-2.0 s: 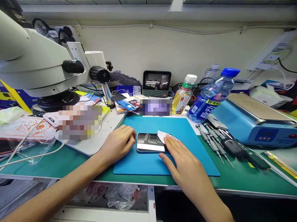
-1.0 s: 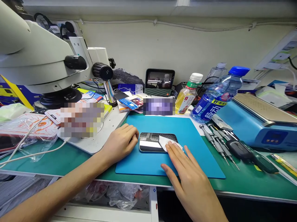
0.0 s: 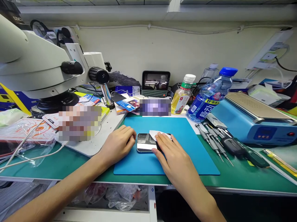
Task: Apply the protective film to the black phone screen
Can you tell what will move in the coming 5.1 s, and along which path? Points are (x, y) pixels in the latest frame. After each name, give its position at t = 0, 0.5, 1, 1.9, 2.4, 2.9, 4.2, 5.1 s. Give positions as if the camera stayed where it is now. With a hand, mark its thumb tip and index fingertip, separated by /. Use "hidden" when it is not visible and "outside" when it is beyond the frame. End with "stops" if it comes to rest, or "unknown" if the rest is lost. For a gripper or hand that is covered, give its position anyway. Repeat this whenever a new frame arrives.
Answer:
white cleaning wipe: (155, 135) (153, 143) (152, 146) (146, 134) (141, 137) (136, 145) (140, 136) (151, 149)
right hand: (154, 149)/(153, 136) (151, 161)/(152, 144) (150, 164)/(151, 145) (142, 148)/(145, 135) (135, 153)/(139, 139) (131, 163)/(135, 144) (133, 151)/(136, 137) (150, 164)/(148, 148)

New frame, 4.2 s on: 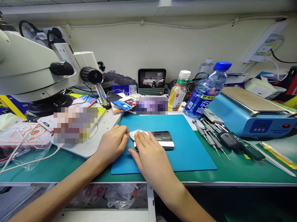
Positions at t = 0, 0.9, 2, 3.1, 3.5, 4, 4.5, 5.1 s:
white cleaning wipe: (136, 135) (147, 147) (159, 139) (177, 149) (166, 144) (163, 144) (162, 147) (164, 146)
left hand: (126, 132)/(127, 138) (126, 132)/(127, 138) (126, 132)/(128, 137) (141, 149)/(141, 130) stops
right hand: (130, 150)/(133, 135) (146, 162)/(145, 146) (158, 155)/(159, 138) (180, 156)/(175, 148) (167, 156)/(163, 142) (162, 156)/(159, 142) (160, 162)/(159, 147) (162, 159)/(162, 141)

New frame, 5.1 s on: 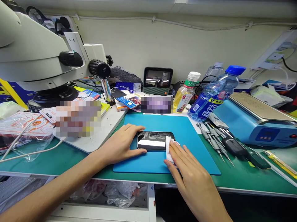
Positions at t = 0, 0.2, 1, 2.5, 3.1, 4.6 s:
white cleaning wipe: (169, 148) (167, 138) (164, 136) (160, 148) (156, 142) (147, 147)
right hand: (166, 160)/(166, 142) (164, 148)/(164, 135) (160, 149)/(161, 134) (157, 165)/(158, 146) (151, 157)/(153, 140) (144, 165)/(146, 146)

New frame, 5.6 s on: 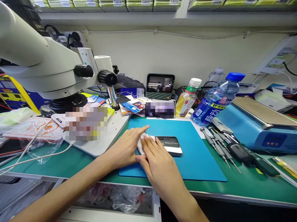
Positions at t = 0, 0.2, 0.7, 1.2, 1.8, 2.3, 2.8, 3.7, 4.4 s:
white cleaning wipe: (142, 143) (141, 148) (142, 151) (169, 155) (196, 138) (193, 130) stops
left hand: (146, 153)/(150, 127) (146, 158)/(153, 130) (149, 162)/(154, 131) (150, 155)/(152, 133) (149, 154)/(152, 133) (149, 154)/(152, 133) (150, 158)/(152, 132) (149, 156)/(143, 136) (148, 155)/(143, 136)
right hand: (137, 157)/(141, 140) (137, 166)/(140, 147) (139, 172)/(140, 151) (177, 166)/(170, 151) (200, 138)/(194, 134) (197, 132)/(192, 124) (174, 156)/(174, 134) (148, 133)/(144, 136) (143, 136)/(144, 135)

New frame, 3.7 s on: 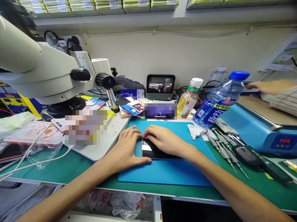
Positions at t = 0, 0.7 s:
right hand: (147, 135)/(144, 138) (142, 139)/(143, 138)

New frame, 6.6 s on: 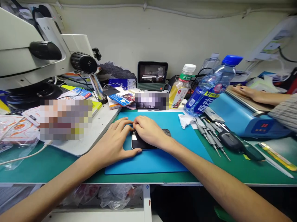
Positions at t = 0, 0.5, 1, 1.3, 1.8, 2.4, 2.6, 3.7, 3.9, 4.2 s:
left hand: (138, 148)/(133, 133) (139, 151)/(136, 132) (139, 148)/(135, 133) (139, 148)/(136, 131) (138, 147)/(136, 128) (138, 146)/(137, 128) (139, 146)/(136, 126) stops

